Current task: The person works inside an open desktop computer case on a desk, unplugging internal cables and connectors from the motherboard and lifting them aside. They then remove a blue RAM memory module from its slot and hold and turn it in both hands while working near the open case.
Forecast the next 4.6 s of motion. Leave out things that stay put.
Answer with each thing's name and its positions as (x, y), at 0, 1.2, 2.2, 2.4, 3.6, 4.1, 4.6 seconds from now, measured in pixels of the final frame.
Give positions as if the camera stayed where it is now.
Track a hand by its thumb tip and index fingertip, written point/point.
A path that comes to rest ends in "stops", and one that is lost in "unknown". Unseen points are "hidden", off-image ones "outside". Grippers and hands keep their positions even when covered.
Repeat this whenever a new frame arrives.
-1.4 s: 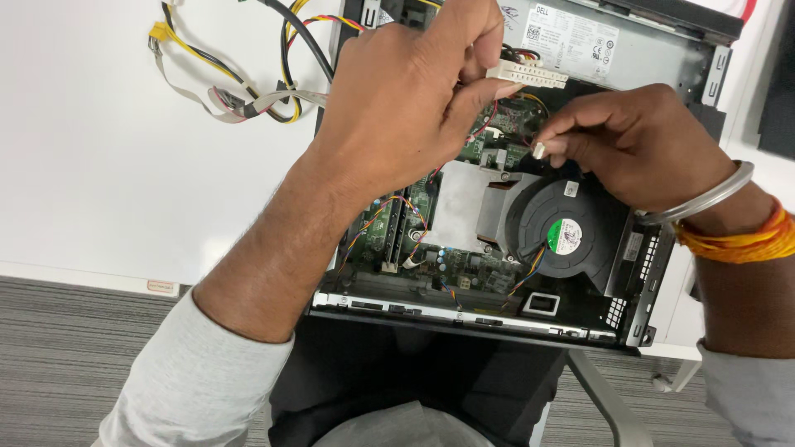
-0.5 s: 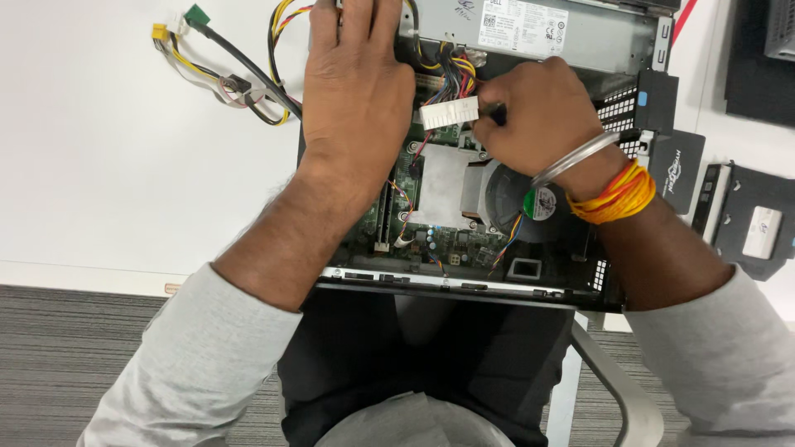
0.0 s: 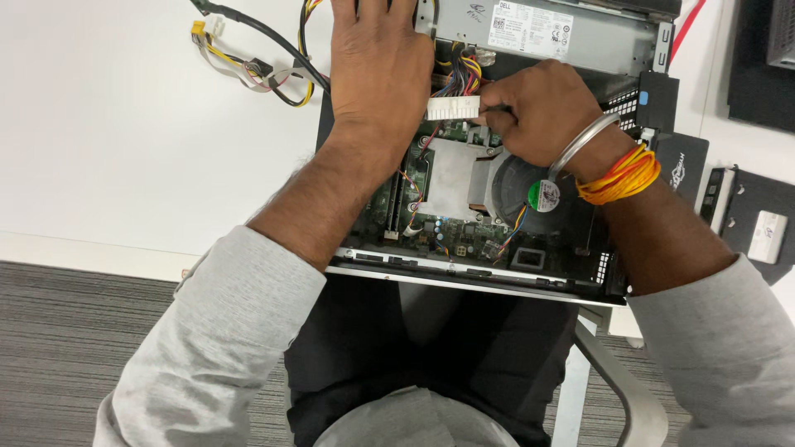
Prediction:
red, orange and yellow drive power cable: hidden (509, 84) (512, 87) (538, 80) (523, 60) (512, 50) (500, 40)
black cable with green connector: (271, 35) (271, 35) (268, 54) (281, 52) (300, 58) (276, 55) (303, 148)
thin twisted multicolored wires: (407, 181) (407, 181) (407, 181) (407, 181) hidden (401, 175) (281, 166)
left hand: (408, 63)/(408, 54) (285, 97)/(273, 95) (356, 138)/(372, 110) (359, 147)/(374, 134) (369, 195)/(359, 182) (363, 180)/(356, 183) (255, 113)/(273, 109)
right hand: (486, 117)/(483, 115) (469, 159)/(465, 149) (527, 87)/(523, 81) (572, 28)/(572, 28) (553, 71)/(559, 68) unknown

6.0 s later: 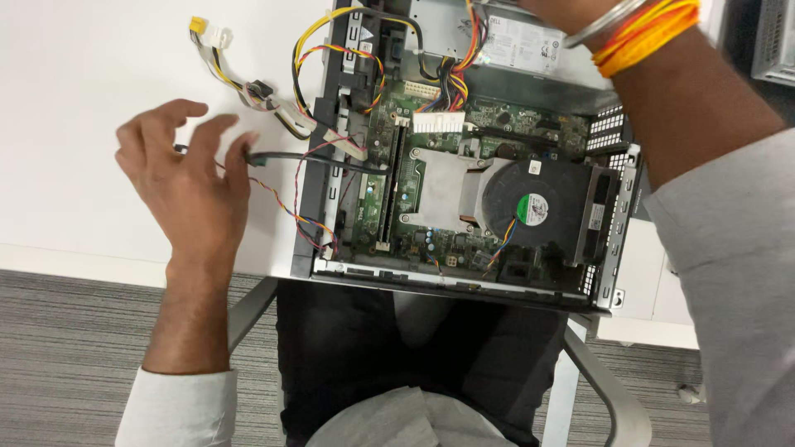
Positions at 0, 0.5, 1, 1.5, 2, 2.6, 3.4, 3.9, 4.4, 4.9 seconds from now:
black cable with green connector: (304, 158) (321, 161) (299, 159) (298, 123) stops
thin twisted multicolored wires: (267, 189) (303, 216) (286, 195) (289, 175) (289, 175) (264, 170) (281, 207) (286, 215) (295, 186) (295, 186)
multicolored fan cable with black plug: (503, 242) (503, 242) (503, 242) (468, 243) (583, 269) (564, 259) (566, 227) (570, 232) (575, 260) (575, 260)
left hand: (249, 136)/(225, 121) (307, 168)/(305, 165) (226, 158)/(233, 149) (222, 189)/(234, 168) (346, 213)/(351, 200) (232, 114)/(231, 98) (290, 187)/(287, 170) (289, 241)/(310, 203) (239, 206)/(274, 174) (270, 150)/(275, 140)

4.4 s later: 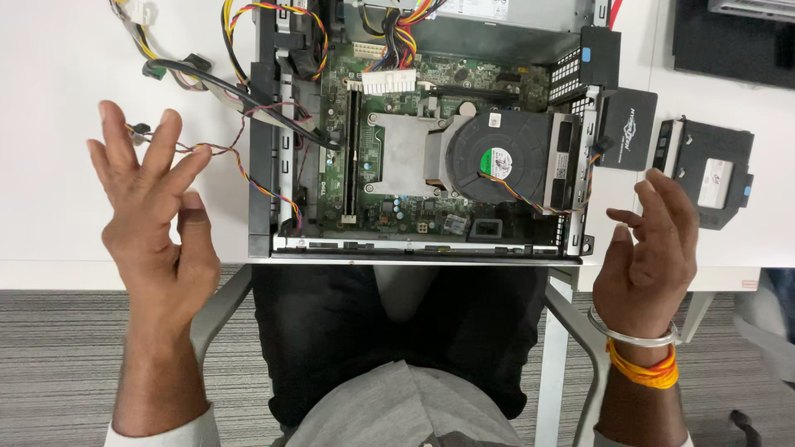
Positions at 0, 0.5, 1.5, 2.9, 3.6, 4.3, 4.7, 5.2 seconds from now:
left hand: (194, 194)/(225, 156) (219, 131)/(221, 119) (274, 182)/(272, 160) (215, 151)/(220, 143) (139, 35)/(158, 38) (351, 192)/(342, 175) (332, 191)/(332, 175) (377, 276)/(338, 238)
right hand: (630, 225)/(638, 184) (626, 205)/(622, 197) (334, 270)/(328, 214) (387, 238)/(386, 211) (403, 109)/(384, 105) (406, 89)/(390, 64) (405, 95)/(394, 81) (383, 81)/(379, 75)

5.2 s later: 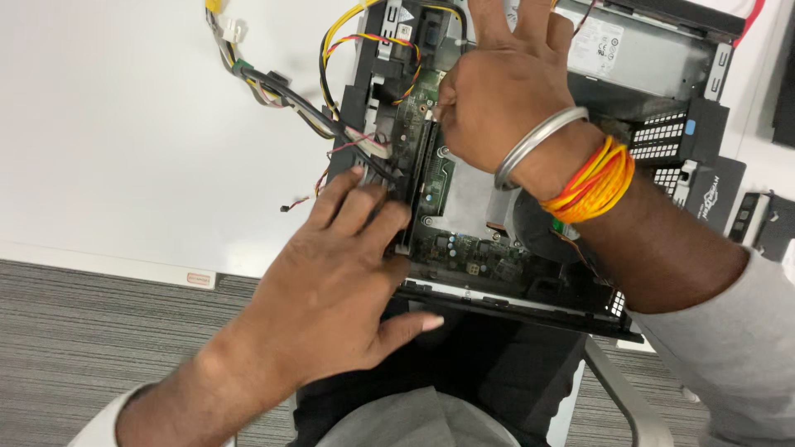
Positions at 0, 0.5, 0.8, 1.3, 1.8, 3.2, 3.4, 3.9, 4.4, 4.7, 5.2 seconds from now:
blue RAM module: (420, 179) (420, 179) (420, 179) (420, 179) (420, 179) (421, 181) (416, 178) (417, 178) (523, 143) (522, 158) (473, 211)
left hand: (430, 318)/(393, 272) (395, 294)/(384, 283) (401, 292)/(388, 280) (391, 275)/(386, 285) (393, 272)/(390, 280) (428, 265)/(414, 250) (405, 245)/(410, 245) (397, 255)/(412, 249) (400, 220)/(401, 183) (499, 241)/(494, 193) (450, 205)/(433, 165)
right hand: (456, 114)/(452, 107) (435, 92)/(464, 98) (458, 102)/(452, 99) (459, 118)/(450, 110) (465, 118)/(454, 110) (455, 193)/(440, 185) (447, 192)/(436, 185) (435, 188)/(433, 179) (521, 173)/(524, 168) (550, 193)/(535, 181) (607, 189)/(617, 197)

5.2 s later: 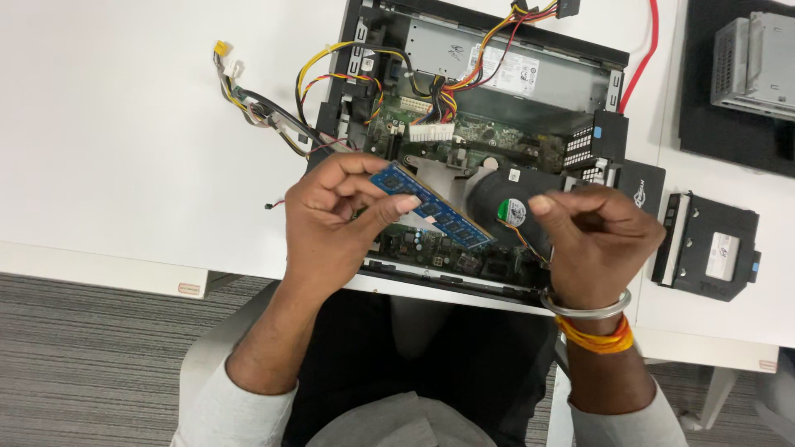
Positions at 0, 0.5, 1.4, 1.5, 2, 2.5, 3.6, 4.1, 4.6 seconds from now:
blue RAM module: (431, 206) (426, 192) (414, 175) (414, 176) (418, 178) stops
left hand: (411, 202)/(395, 168) (390, 184)/(381, 162) (423, 211)/(431, 188) (425, 211)/(432, 191) (427, 214)/(435, 193) stops
right hand: (540, 185)/(551, 192) (483, 222)/(486, 195) (464, 230)/(476, 207) (463, 227)/(478, 203) (475, 215)/(475, 197) (473, 218)/(476, 200) (478, 229)/(475, 225) (467, 225)/(471, 226) (466, 215)/(465, 217)

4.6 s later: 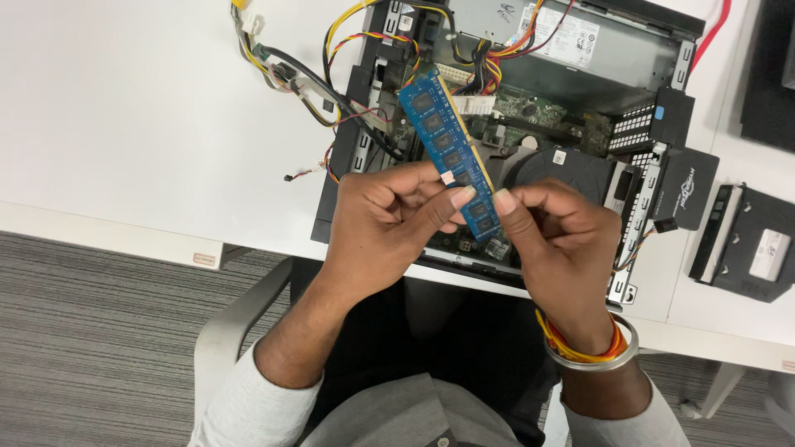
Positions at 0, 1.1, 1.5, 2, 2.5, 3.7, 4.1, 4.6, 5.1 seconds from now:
blue RAM module: (451, 156) (455, 158) (456, 159) (458, 162) (463, 165) (467, 168) stops
left hand: (465, 196)/(471, 175) (467, 198)/(474, 175) (467, 200)/(474, 176) (468, 202)/(476, 171) (469, 205)/(477, 177) (471, 209)/(478, 188) (471, 209)/(480, 189) (472, 210)/(480, 193) (472, 212)/(478, 197)
right hand: (501, 199)/(498, 201) (501, 179)/(491, 180) (498, 170)/(488, 182) (488, 171)/(482, 177) (491, 160)/(483, 173) (488, 134)/(479, 152) (480, 125)/(476, 142) (485, 112)/(473, 135) (488, 87)/(471, 114)

